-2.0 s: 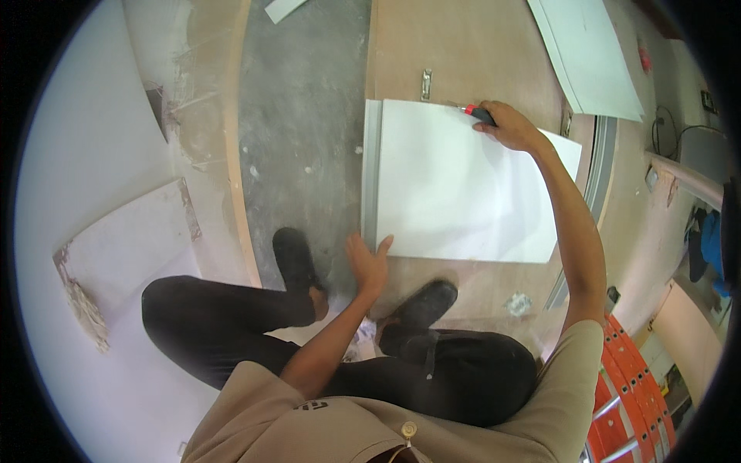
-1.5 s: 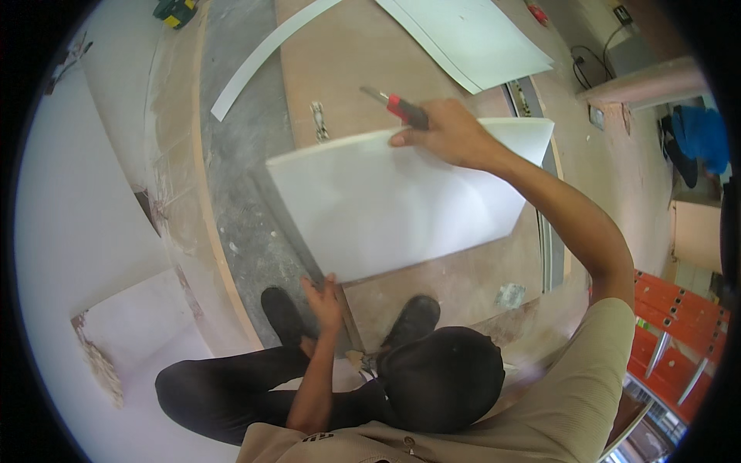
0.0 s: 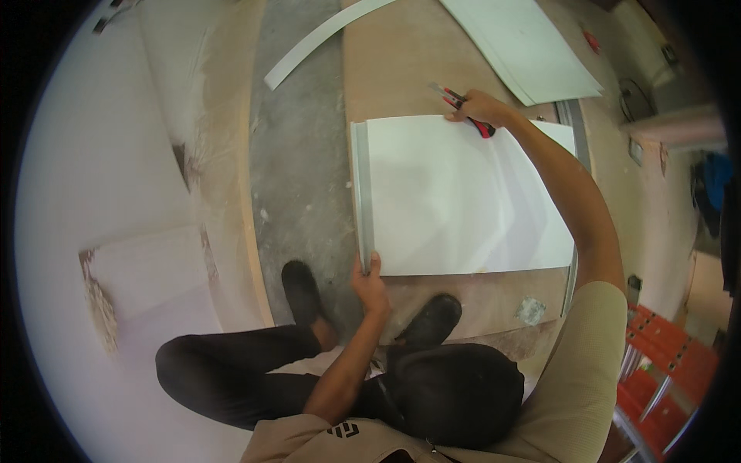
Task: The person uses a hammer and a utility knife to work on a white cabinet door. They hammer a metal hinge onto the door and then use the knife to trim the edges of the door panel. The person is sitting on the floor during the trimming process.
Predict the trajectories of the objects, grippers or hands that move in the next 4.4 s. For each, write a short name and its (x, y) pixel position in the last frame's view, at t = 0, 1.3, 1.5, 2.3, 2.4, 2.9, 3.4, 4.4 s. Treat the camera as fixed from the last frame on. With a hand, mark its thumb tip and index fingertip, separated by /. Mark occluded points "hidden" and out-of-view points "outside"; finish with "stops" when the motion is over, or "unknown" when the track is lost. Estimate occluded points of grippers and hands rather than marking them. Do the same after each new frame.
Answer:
white cabinet door with aluminium edge handle: (465, 197) (440, 221) (441, 225) (447, 218) (443, 217) (440, 216) (444, 223) (458, 205)
red and black utility knife: (467, 111) (442, 145) (441, 131) (522, 134) (517, 133) (509, 110) (370, 123) (560, 194)
left hand: (374, 254)/(365, 247) (359, 279)/(350, 272) (356, 281)/(349, 274) (365, 253)/(355, 243) (363, 254)/(352, 244) (362, 255)/(351, 244) (360, 253)/(350, 242) (377, 244)/(356, 225)
right hand: (447, 117)/(469, 116) (424, 158)/(444, 155) (434, 139)/(447, 136) (524, 141)/(533, 142) (524, 140)/(531, 137) (503, 117)/(511, 114) (376, 140)/(380, 135) (542, 190)/(556, 190)

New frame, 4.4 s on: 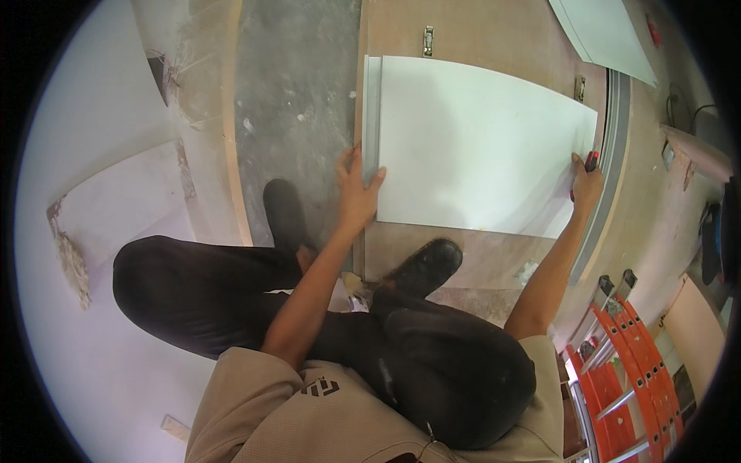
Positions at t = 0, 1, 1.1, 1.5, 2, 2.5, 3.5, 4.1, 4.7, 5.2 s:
red and black utility knife: (591, 166) (431, 219) (431, 218) (437, 216) (589, 195) (588, 192) stops
left hand: (379, 169)/(356, 143) (370, 147)/(362, 127) (369, 146)/(361, 127) (373, 145)/(366, 122) (397, 130)/(363, 97) (392, 128)/(365, 93) (393, 161)/(360, 129) (382, 197)/(365, 157) (373, 218)/(382, 184) (375, 222)/(382, 185)
right hand: (574, 154)/(587, 159) (427, 227)/(430, 204) (427, 226)/(430, 204) (431, 225)/(437, 200) (574, 183)/(588, 183) (571, 182)/(585, 182) (571, 181)/(587, 173) stops

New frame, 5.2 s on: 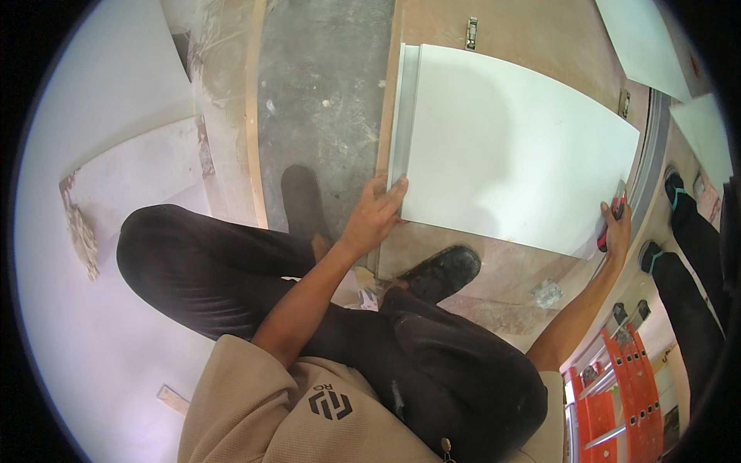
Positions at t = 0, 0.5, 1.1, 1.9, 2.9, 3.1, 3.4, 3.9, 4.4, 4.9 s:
left hand: (395, 220)/(406, 182) (406, 203)/(398, 173) (422, 138)/(392, 124) (421, 135)/(393, 125) (403, 130)/(390, 116) (402, 131)/(392, 117) (401, 129)/(392, 119) (400, 127)/(391, 117) (404, 130)/(392, 118) (396, 132)/(389, 120)

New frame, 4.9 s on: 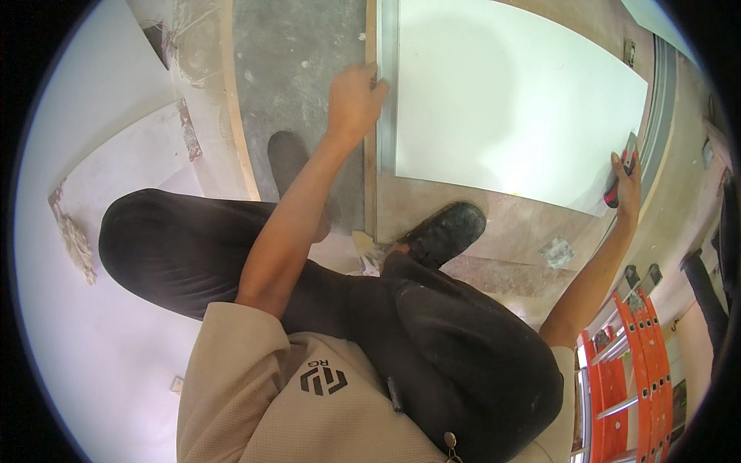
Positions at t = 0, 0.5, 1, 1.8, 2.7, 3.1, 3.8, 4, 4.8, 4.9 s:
red and black utility knife: (624, 168) (625, 168) (625, 169) (623, 168) (623, 165) (623, 165) (623, 166) (622, 166) (600, 221) (604, 223)
left hand: (382, 84)/(374, 73) (382, 86)/(373, 75) (389, 88)/(375, 71) (412, 101)/(375, 81) (413, 131)/(375, 109) (412, 170)/(376, 142) (404, 146)/(373, 127) (412, 147)/(381, 112) (385, 117)/(371, 103) (385, 117)/(371, 105)
right hand: (615, 152)/(629, 146) (615, 153)/(629, 147) (614, 154)/(630, 151) (613, 153)/(629, 152) (613, 150)/(630, 149) (613, 150)/(630, 150) (612, 149)/(629, 150) (613, 149)/(630, 152) (614, 196)/(623, 207) (613, 199)/(621, 209)

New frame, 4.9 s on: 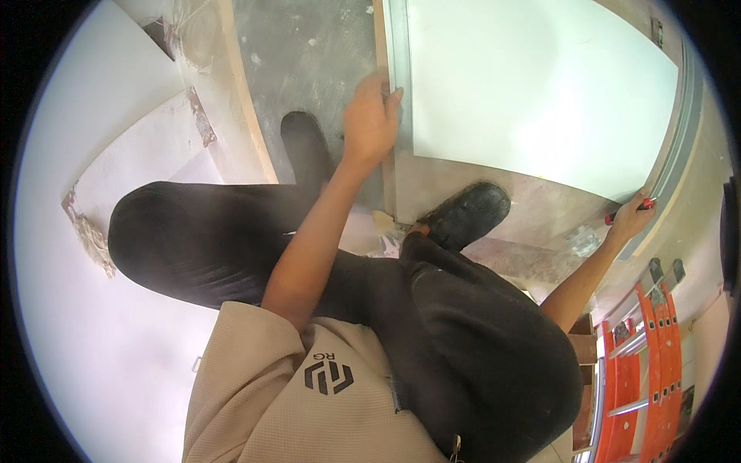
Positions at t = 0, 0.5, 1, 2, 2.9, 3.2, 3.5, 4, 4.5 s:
white cabinet door with aluminium edge handle: (542, 81) (541, 82) (540, 69) (592, 109) hidden hidden hidden hidden hidden
red and black utility knife: (631, 211) (615, 216) (618, 219) (618, 219) (618, 219) (618, 219) hidden hidden hidden
left hand: (399, 94)/(383, 81) (398, 94)/(382, 81) (434, 145)/(390, 120) (444, 153)/(414, 117) unknown
right hand: (641, 185)/(649, 197) (627, 204)/(636, 215) (544, 32)/(546, 4) unknown

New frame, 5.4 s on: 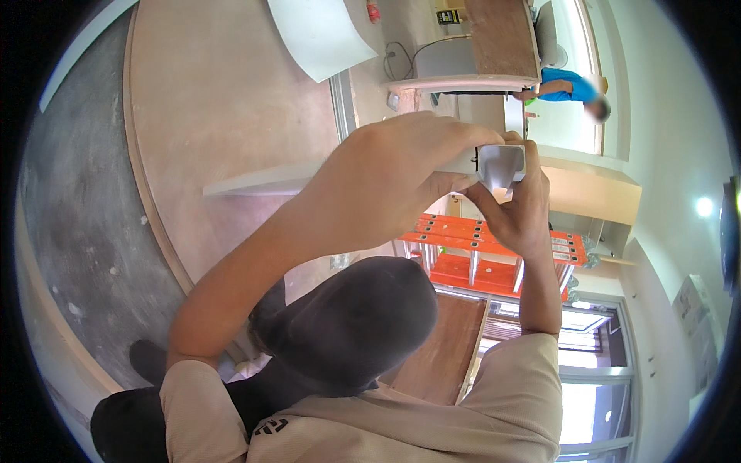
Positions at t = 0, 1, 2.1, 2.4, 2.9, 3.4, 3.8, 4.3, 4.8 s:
white cabinet door with aluminium edge handle: (365, 176) (360, 174) (357, 202) (383, 210) (393, 221) (395, 223) (376, 227) (385, 221) (389, 218)
left hand: (455, 184)/(481, 140) (460, 185)/(482, 144) (465, 243)/(448, 208) (464, 287)/(444, 240) (477, 328)/(431, 266) (478, 323)/(432, 275) (470, 313)/(436, 267) (472, 307)/(440, 265) (488, 312)/(446, 270)
right hand: (461, 182)/(489, 137) (464, 181)/(490, 147) (462, 251)/(480, 215) (464, 270)/(474, 249) (456, 296)/(470, 270) (456, 298)/(471, 274) (455, 294)/(470, 268) (679, 338)/(700, 210) (652, 236)/(640, 125)

